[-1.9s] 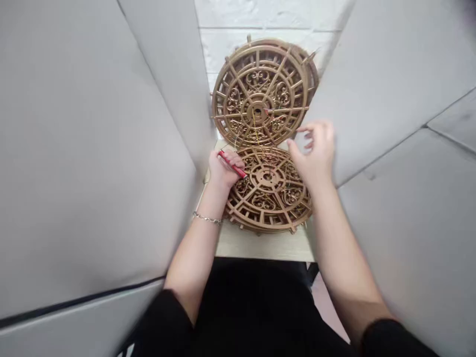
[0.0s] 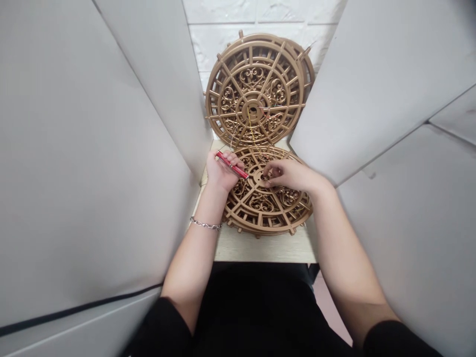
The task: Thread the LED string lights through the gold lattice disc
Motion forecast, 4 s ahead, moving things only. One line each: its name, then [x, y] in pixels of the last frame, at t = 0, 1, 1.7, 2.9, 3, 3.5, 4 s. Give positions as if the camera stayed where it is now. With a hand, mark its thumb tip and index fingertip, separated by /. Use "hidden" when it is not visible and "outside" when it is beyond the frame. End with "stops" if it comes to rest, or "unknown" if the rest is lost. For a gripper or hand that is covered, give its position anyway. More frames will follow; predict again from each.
thin gold LED string wire: [262, 179] [250, 178] [249, 177] [250, 184] [250, 184] [268, 160] [268, 163]
left hand: [221, 147]/[222, 159] [220, 148]/[220, 158] [220, 147]/[221, 158] [229, 144]/[229, 158] [230, 144]/[230, 158] [218, 146]/[219, 159] [214, 149]/[216, 160]
right hand: [266, 185]/[265, 180] [249, 181]/[248, 187] [247, 180]/[249, 187] [246, 189]/[247, 185] [246, 190]/[247, 185] [313, 127]/[274, 140] [268, 161]/[269, 163]

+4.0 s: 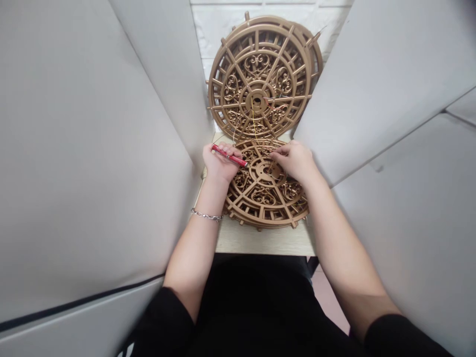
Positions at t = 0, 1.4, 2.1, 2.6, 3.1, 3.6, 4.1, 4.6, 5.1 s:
thin gold LED string wire: [271, 157] [251, 167] [264, 149] [294, 132] [277, 144] [264, 159] [266, 160] [282, 142] [305, 131]
right hand: [271, 154]/[272, 157] [248, 167]/[252, 169] [264, 147]/[269, 153] [299, 122]/[292, 135] [278, 143]/[274, 150] [262, 155]/[268, 162] [264, 159]/[265, 163] [281, 144]/[277, 150] [310, 120]/[302, 125]

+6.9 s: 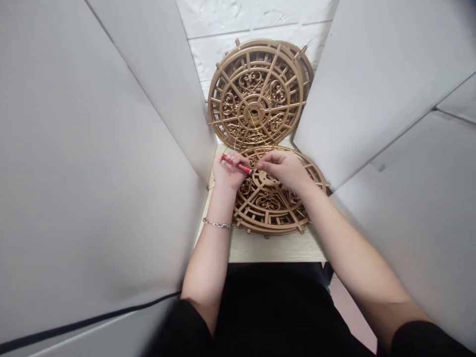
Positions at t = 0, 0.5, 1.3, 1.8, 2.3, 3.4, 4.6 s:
red pen-shaped battery tester: [237, 165] [235, 164] [234, 164] [236, 163] [242, 155] [241, 154] [244, 156]
thin gold LED string wire: [258, 165] [260, 156] [257, 165] [255, 169] [263, 160] [270, 152] [265, 158]
left hand: [225, 152]/[225, 160] [225, 151]/[225, 159] [223, 152]/[223, 159] [223, 150]/[224, 158] [226, 143]/[235, 148] [226, 146]/[242, 149] [231, 147]/[245, 150]
right hand: [255, 166]/[258, 167] [259, 158]/[263, 160] [255, 166]/[257, 167] [251, 170]/[256, 171] [261, 161]/[258, 161] [268, 150]/[272, 152] [261, 157]/[266, 159]

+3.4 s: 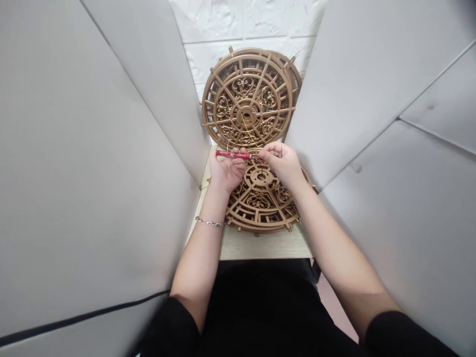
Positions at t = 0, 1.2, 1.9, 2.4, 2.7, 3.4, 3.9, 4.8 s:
thin gold LED string wire: [260, 154] [255, 159] [254, 160] [254, 161] [254, 162] [258, 157] [256, 160] [281, 144]
right hand: [258, 152]/[262, 154] [251, 159]/[256, 160] [251, 160]/[256, 161] [251, 161]/[256, 163] [250, 161]/[257, 164] [257, 156]/[263, 161] [252, 158]/[259, 164] [287, 138]/[287, 120]

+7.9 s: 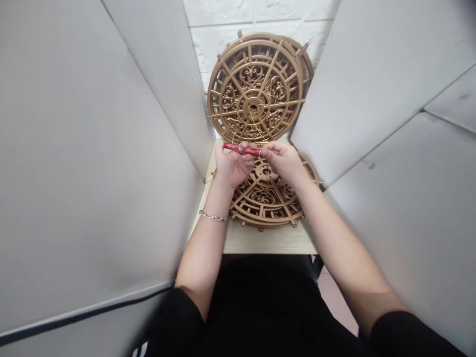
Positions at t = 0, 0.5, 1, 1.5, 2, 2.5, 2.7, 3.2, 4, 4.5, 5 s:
red pen-shaped battery tester: [242, 150] [238, 151] [252, 162] [248, 153] [245, 152] [233, 145] [229, 147] [237, 148] stops
thin gold LED string wire: [263, 153] [267, 149] [271, 148] [289, 141] [282, 150] [286, 133] [282, 131] [274, 136] [282, 140] [278, 143] [266, 151]
left hand: [226, 140]/[242, 145] [223, 136]/[237, 147] [241, 138]/[270, 152] [234, 136]/[260, 141] [232, 139]/[251, 139] [215, 139]/[234, 129] [212, 143]/[228, 138] [221, 141]/[235, 143] [224, 140]/[236, 144] stops
right hand: [259, 150]/[263, 154] [264, 148]/[268, 153] [273, 122]/[264, 119] [291, 135]/[292, 146] [279, 152]/[285, 160] [287, 132]/[282, 144] [281, 130]/[275, 138] [272, 139]/[267, 146] [292, 131]/[287, 138] [279, 141]/[278, 147] [266, 151]/[266, 157]

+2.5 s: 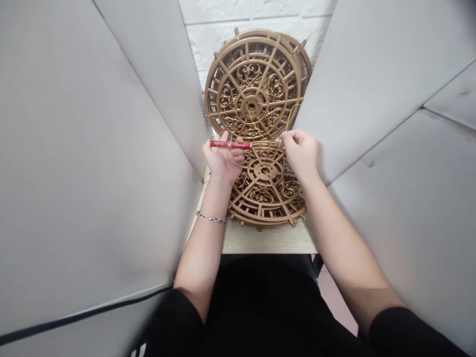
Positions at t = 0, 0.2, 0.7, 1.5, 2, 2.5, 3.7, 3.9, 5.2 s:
red pen-shaped battery tester: [231, 145] [227, 146] [235, 147] [236, 148] [237, 149] [236, 149] [238, 150] [239, 150] [241, 153]
thin gold LED string wire: [285, 132] [280, 130] [272, 135] [280, 140] [276, 143] [264, 150] [259, 153] [260, 154] [257, 159]
left hand: [213, 138]/[232, 128] [210, 143]/[225, 137] [218, 140]/[233, 142] [222, 140]/[234, 144] [224, 141]/[235, 145] [223, 141]/[235, 145] [224, 141]/[236, 145] [224, 141]/[236, 145] [228, 138]/[240, 148]
right hand: [285, 131]/[281, 143] [279, 129]/[273, 137] [270, 138]/[265, 145] [290, 130]/[285, 137] [277, 140]/[277, 146] [264, 150]/[264, 156] [257, 157]/[260, 159] [257, 157]/[262, 160] [255, 165]/[256, 156]

